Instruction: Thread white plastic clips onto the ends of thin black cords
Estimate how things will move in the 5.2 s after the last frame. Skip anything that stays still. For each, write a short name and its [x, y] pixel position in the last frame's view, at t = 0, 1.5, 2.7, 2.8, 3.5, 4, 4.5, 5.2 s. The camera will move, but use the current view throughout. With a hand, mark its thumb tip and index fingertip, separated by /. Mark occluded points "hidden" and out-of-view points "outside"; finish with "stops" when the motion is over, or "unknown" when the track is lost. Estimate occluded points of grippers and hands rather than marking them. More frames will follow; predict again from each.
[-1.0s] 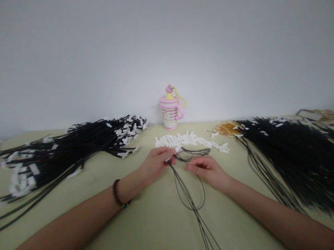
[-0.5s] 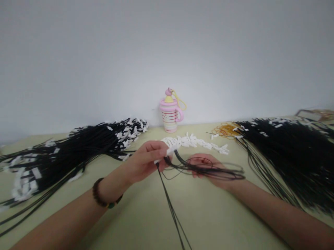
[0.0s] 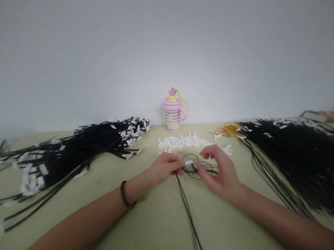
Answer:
black cord bundle with white clips: [191, 169] [190, 169] [190, 166] [189, 164] [186, 163] [186, 163] [187, 164] [190, 164]
left hand: [187, 163]/[185, 170] [186, 163]/[185, 170] [184, 158]/[184, 164] [182, 156]/[183, 162] [181, 154]/[182, 160] [181, 153]/[182, 160] [182, 155]/[183, 161] [185, 158]/[186, 165]
right hand: [200, 167]/[200, 160] [185, 186]/[186, 194] [232, 135]/[222, 137] [208, 155]/[205, 160] [195, 175]/[200, 184] [197, 173]/[197, 183] [192, 175]/[194, 183] [194, 174]/[196, 180]

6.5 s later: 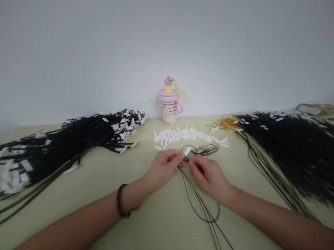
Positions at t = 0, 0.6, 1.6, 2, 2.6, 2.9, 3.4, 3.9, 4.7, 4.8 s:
black cord bundle with white clips: [189, 156] [187, 177] [188, 163] [189, 162] [186, 158] stops
left hand: [185, 154]/[188, 160] [174, 157]/[174, 165] [181, 157]/[179, 165] [182, 157]/[181, 164] [178, 150]/[178, 158] [178, 150]/[178, 158] [178, 149]/[179, 156] [179, 151]/[180, 159] stops
right hand: [192, 166]/[190, 169] [198, 156]/[192, 156] [185, 183]/[186, 188] [185, 182]/[187, 188] [246, 122]/[237, 122] [263, 99]/[252, 100] [192, 167]/[196, 174] [192, 169]/[199, 177] [192, 167]/[195, 175] [192, 167]/[195, 175]

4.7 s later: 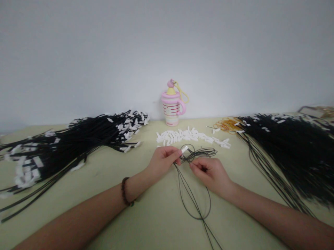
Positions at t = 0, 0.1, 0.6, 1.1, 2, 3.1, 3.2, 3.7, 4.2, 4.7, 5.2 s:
black cord bundle with white clips: [188, 157] [188, 157] [193, 158] [194, 160] [204, 194] [187, 154] stops
left hand: [183, 151]/[183, 158] [183, 152]/[183, 158] [189, 160]/[188, 167] [190, 165]/[189, 172] [191, 195]/[190, 200] [183, 155]/[182, 161] [183, 154]/[183, 160] [181, 152]/[182, 158] [180, 151]/[181, 157] stops
right hand: [193, 167]/[196, 174] [193, 167]/[196, 174] [193, 168]/[192, 172] [195, 170]/[194, 174] [202, 152]/[193, 152] [187, 183]/[189, 187] [185, 182]/[187, 187] [231, 147]/[224, 153] [237, 119]/[230, 113] [193, 168]/[193, 174] [193, 167]/[192, 172]

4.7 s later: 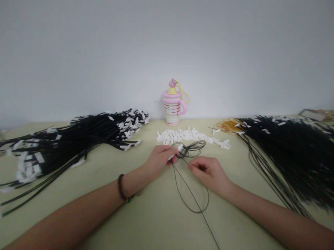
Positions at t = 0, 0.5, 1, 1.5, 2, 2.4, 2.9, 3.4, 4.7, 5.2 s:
black cord bundle with white clips: [185, 152] [185, 153] [185, 153] [191, 157] [186, 152] [208, 194] [192, 158] [189, 153] stops
left hand: [179, 149]/[180, 156] [179, 149]/[180, 156] [179, 149]/[180, 157] [188, 160]/[185, 168] [179, 146]/[179, 153] [188, 189]/[187, 196] [185, 159]/[181, 166] [181, 152]/[180, 159] stops
right hand: [192, 168]/[192, 173] [193, 166]/[192, 172] [193, 167]/[192, 172] [193, 170]/[194, 176] [190, 167]/[186, 168] [197, 159]/[193, 156] [190, 186]/[184, 186] [198, 165]/[190, 161] [193, 166]/[196, 173] [193, 166]/[196, 173]

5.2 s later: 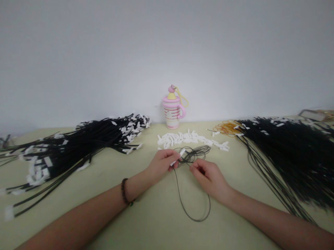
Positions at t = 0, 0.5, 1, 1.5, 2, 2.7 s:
black cord bundle with white clips: [188, 157] [189, 157] [192, 159] [191, 159] [183, 144] [190, 206]
left hand: [181, 154]/[181, 161] [183, 156]/[182, 163] [188, 163]/[185, 172] [189, 164]/[186, 172] [166, 138]/[167, 145] [169, 198]/[169, 203]
right hand: [192, 167]/[195, 175] [193, 168]/[193, 175] [192, 171]/[193, 178] [191, 169]/[190, 176] [190, 171]/[186, 171] [187, 196]/[186, 187]

